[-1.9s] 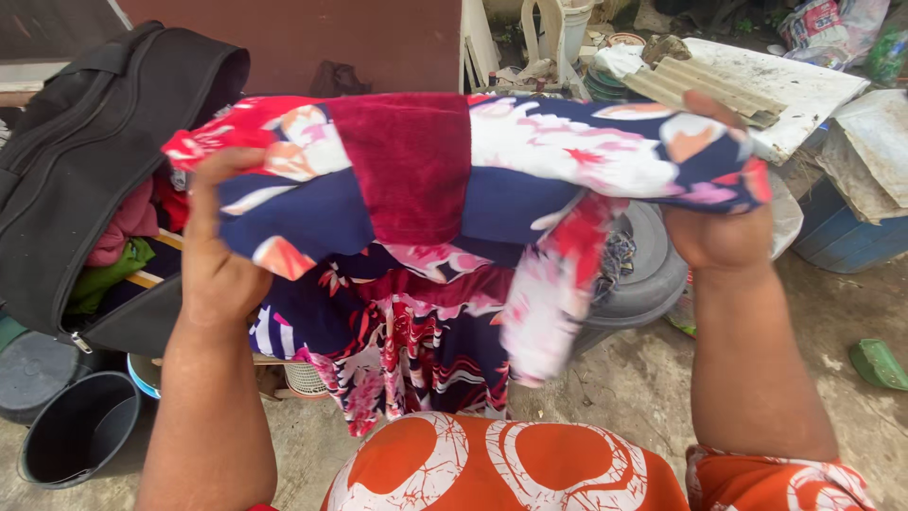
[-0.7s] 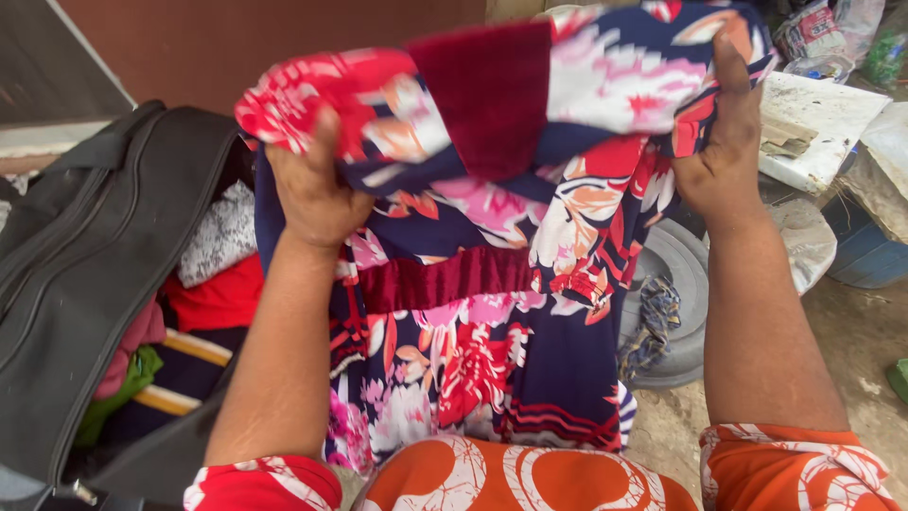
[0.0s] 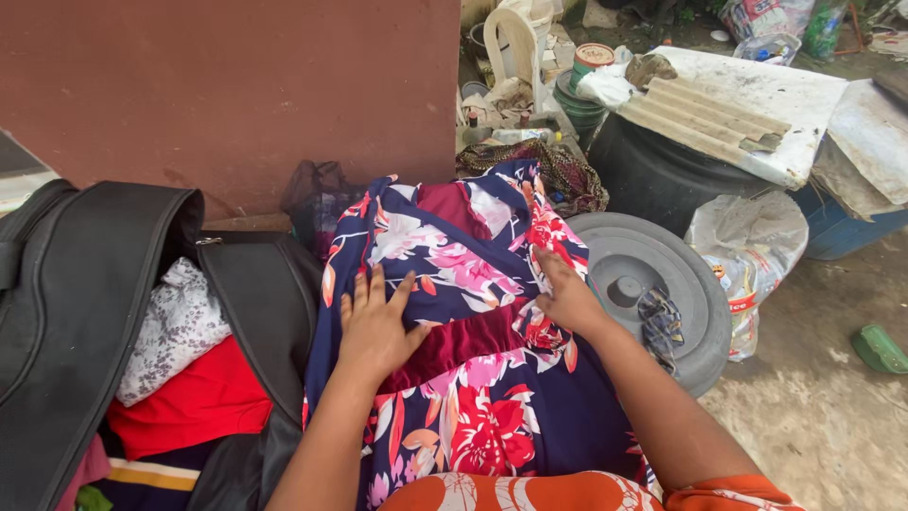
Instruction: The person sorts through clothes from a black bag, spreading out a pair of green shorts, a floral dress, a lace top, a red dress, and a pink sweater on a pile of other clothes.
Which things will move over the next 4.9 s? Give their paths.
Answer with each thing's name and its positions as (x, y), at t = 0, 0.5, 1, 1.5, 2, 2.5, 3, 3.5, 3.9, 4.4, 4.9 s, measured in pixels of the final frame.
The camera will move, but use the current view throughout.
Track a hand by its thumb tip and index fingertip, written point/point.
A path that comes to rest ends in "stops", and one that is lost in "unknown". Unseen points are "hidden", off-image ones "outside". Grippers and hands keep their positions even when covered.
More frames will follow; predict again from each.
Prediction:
navy floral dress: (461, 338) (457, 352) (472, 346) stops
white lace top with pink ribbon: (170, 326) (170, 326) (170, 326) (170, 326) (170, 326) (170, 326) (170, 326) (209, 319) (241, 415) (254, 476) (399, 472)
left hand: (427, 324)/(407, 268) (354, 393)/(361, 347) (431, 413)/(406, 362) (465, 466)/(431, 425) (452, 503)/(421, 453) outside (214, 388)/(196, 352) (199, 360)/(152, 341) (226, 444)/(247, 422) (234, 472)/(280, 438) outside/(370, 442)
right hand: (540, 296)/(540, 244) (554, 395)/(529, 337) (535, 397)/(527, 353) (567, 451)/(551, 406) (568, 453)/(552, 407) (515, 458)/(509, 422) (268, 493)/(238, 463) (301, 463)/(278, 441) (288, 468)/(296, 409) (314, 492)/(320, 410) (499, 454)/(453, 401)

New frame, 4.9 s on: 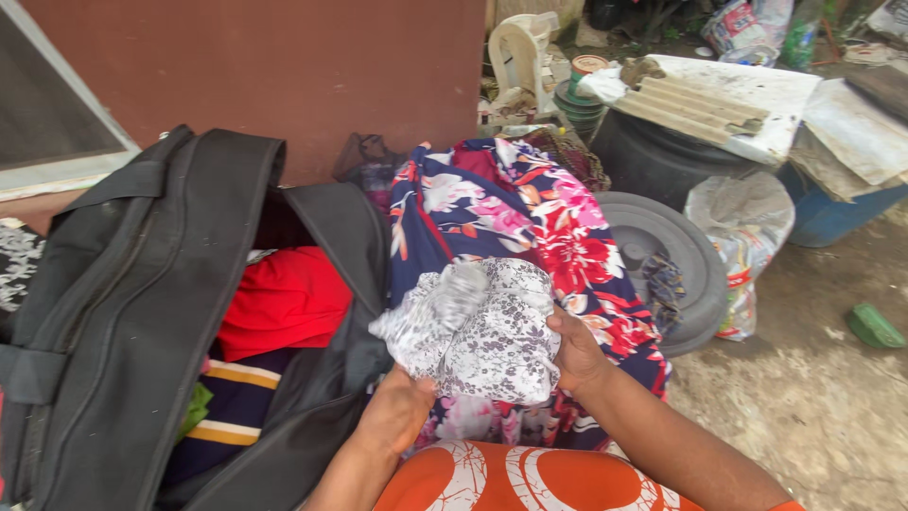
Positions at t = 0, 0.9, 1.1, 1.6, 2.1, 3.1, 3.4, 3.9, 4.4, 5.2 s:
white lace top with pink ribbon: (475, 331) (632, 383) (708, 415) (656, 415) (561, 417) (511, 436) (562, 452) (520, 439) (518, 427) (573, 411)
left hand: (409, 374)/(443, 328) (634, 427)/(644, 402) (715, 504)/(717, 459) (623, 414)/(611, 381) (489, 413)/(504, 378) (428, 387)/(445, 370) (543, 458)/(507, 375) (470, 377)/(476, 356) (343, 370)/(339, 351) (427, 410)/(423, 409)
right hand: (550, 319)/(507, 296) (694, 373)/(627, 363) (672, 407)/(618, 399) (681, 385)/(621, 396) (624, 389)/(599, 372) (582, 396)/(564, 393) (605, 401)/(572, 379) (571, 467)/(573, 450) (651, 382)/(636, 360) (738, 291)/(700, 295)

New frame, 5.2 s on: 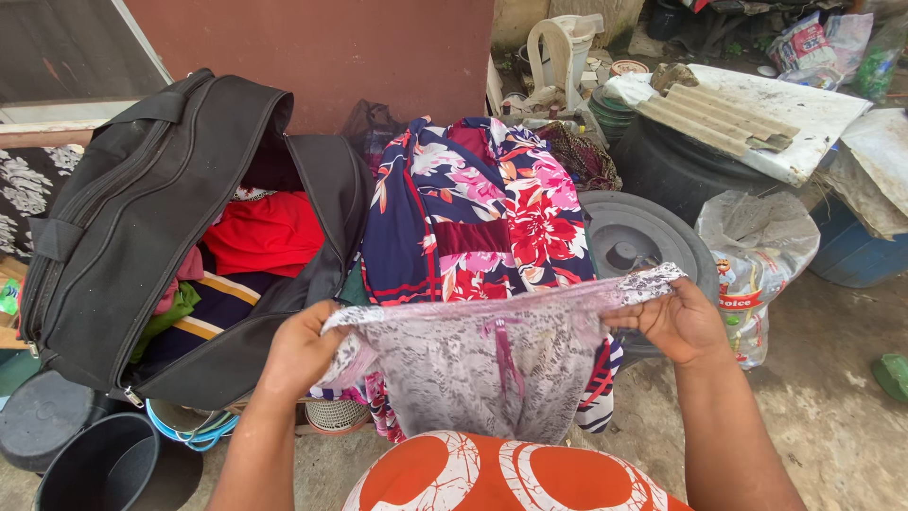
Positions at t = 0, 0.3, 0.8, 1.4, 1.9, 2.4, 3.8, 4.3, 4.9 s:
white lace top with pink ribbon: (490, 355) (502, 336) (532, 306) (497, 231) (485, 220) (476, 239) stops
left hand: (357, 325)/(356, 326) (359, 307)/(358, 293) (461, 266)/(412, 201) (439, 161)/(402, 107) (436, 144)/(410, 106) (415, 147)/(387, 131) (420, 293)/(406, 261) (425, 333)/(408, 289) (410, 341)/(394, 304)
right hand: (668, 272)/(631, 272) (690, 269)/(658, 238) (592, 245)/(605, 184) (569, 153)/(570, 99) (529, 151)/(527, 108) (544, 159)/(563, 146) (514, 303)/(510, 267) (525, 360)/(512, 312) (554, 384)/(555, 375)

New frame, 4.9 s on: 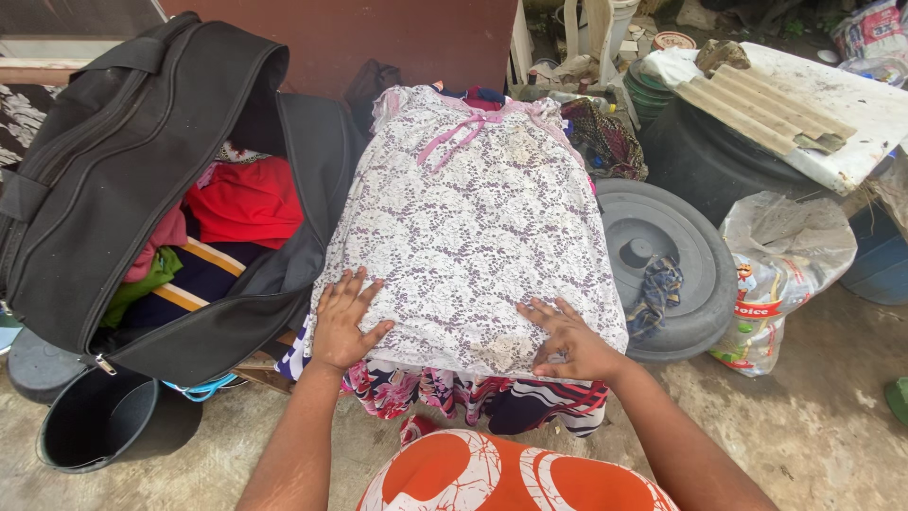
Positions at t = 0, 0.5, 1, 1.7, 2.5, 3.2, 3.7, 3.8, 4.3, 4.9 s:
left hand: (393, 321)/(380, 281) (386, 332)/(381, 284) (219, 298)/(234, 269) (231, 216)/(274, 223) (238, 240)/(231, 219) (261, 278)/(240, 278) (238, 268)/(246, 271) (215, 264)/(224, 270) (225, 296)/(239, 296) (242, 387)/(249, 382)
right hand: (540, 382)/(543, 372) (511, 337)/(518, 326) (353, 302)/(350, 278) (295, 291)/(303, 272) (300, 292)/(308, 273) (305, 291)/(316, 276) (309, 297)/(315, 273) (311, 301)/(315, 273) (305, 329)/(293, 296) (347, 370)/(347, 367)

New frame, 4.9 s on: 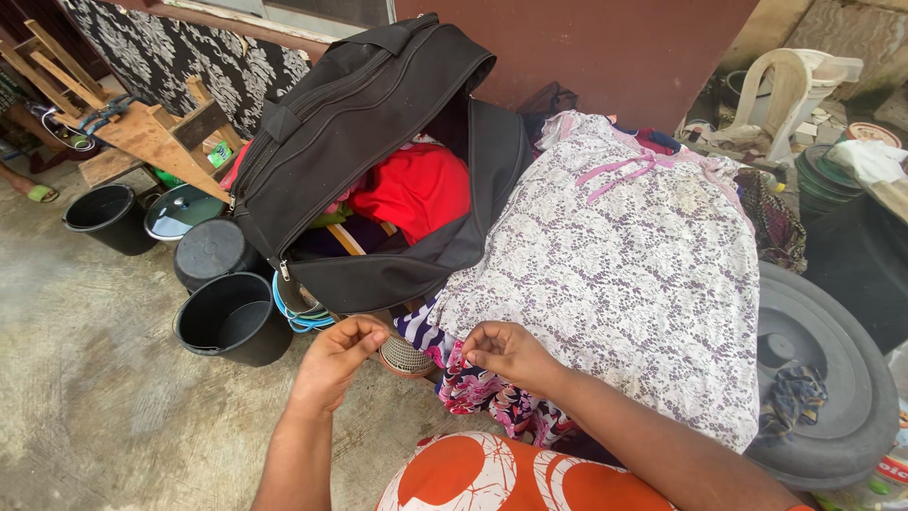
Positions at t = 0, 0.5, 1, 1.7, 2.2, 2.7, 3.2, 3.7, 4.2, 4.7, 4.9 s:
red dress: (414, 192) (414, 192) (414, 192) (414, 192) (414, 192) (414, 192) (414, 192) (434, 185) (437, 220) (481, 222) (491, 233)
left hand: (379, 336)/(384, 334) (366, 288)/(366, 265) (367, 181)/(407, 183) (384, 247)/(446, 264) (413, 313)/(411, 295) (343, 384)/(350, 373) (337, 326)/(334, 305) (418, 211)/(418, 188) (448, 281)/(473, 269) (410, 277)/(423, 182) (422, 270)/(433, 197)
right hand: (467, 356)/(466, 354) (456, 326)/(452, 317) (448, 285)/(446, 281) (442, 275)/(436, 259) (454, 310)/(449, 306) (454, 381)/(439, 364) (433, 357)/(423, 349) (431, 285)/(427, 269) (490, 273)/(482, 264) (546, 239)/(534, 223) (545, 241)/(529, 224)

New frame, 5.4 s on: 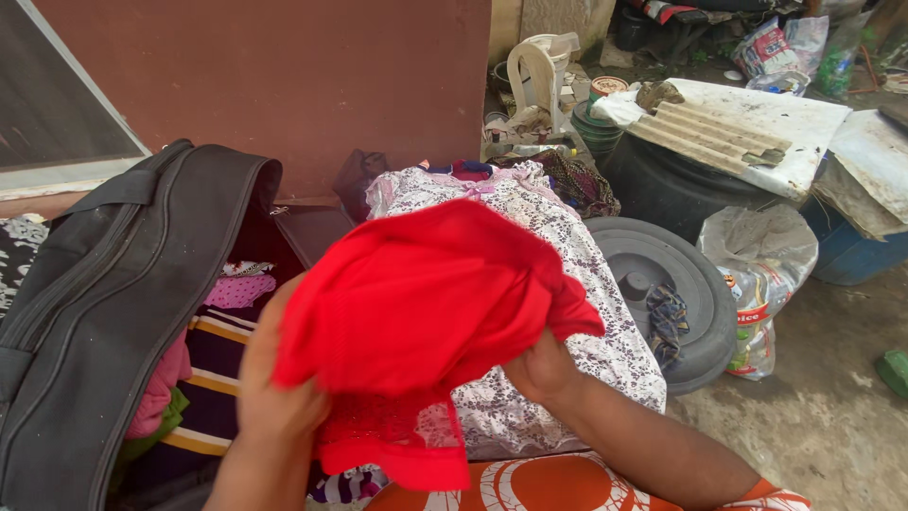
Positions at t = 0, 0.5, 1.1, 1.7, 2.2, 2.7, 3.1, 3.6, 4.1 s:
red dress: (426, 312) (545, 322) (534, 340) (515, 349) (527, 337) (476, 349) (470, 345) (510, 340) (522, 339)
left hand: (331, 348)/(315, 282) (494, 337)/(483, 281) (446, 326)/(444, 309) (388, 319)/(389, 300) (458, 407)/(456, 335) (334, 323)/(346, 303) (306, 307)/(319, 292) (402, 304)/(418, 286) (403, 345)/(399, 314)
right hand: (522, 310)/(486, 289) (628, 291)/(596, 282) (589, 417)/(583, 416) (542, 323)/(529, 311) (491, 401)/(469, 379) (608, 287)/(597, 270) (651, 280)/(651, 262) (476, 383)/(483, 329) (543, 285)/(507, 284)

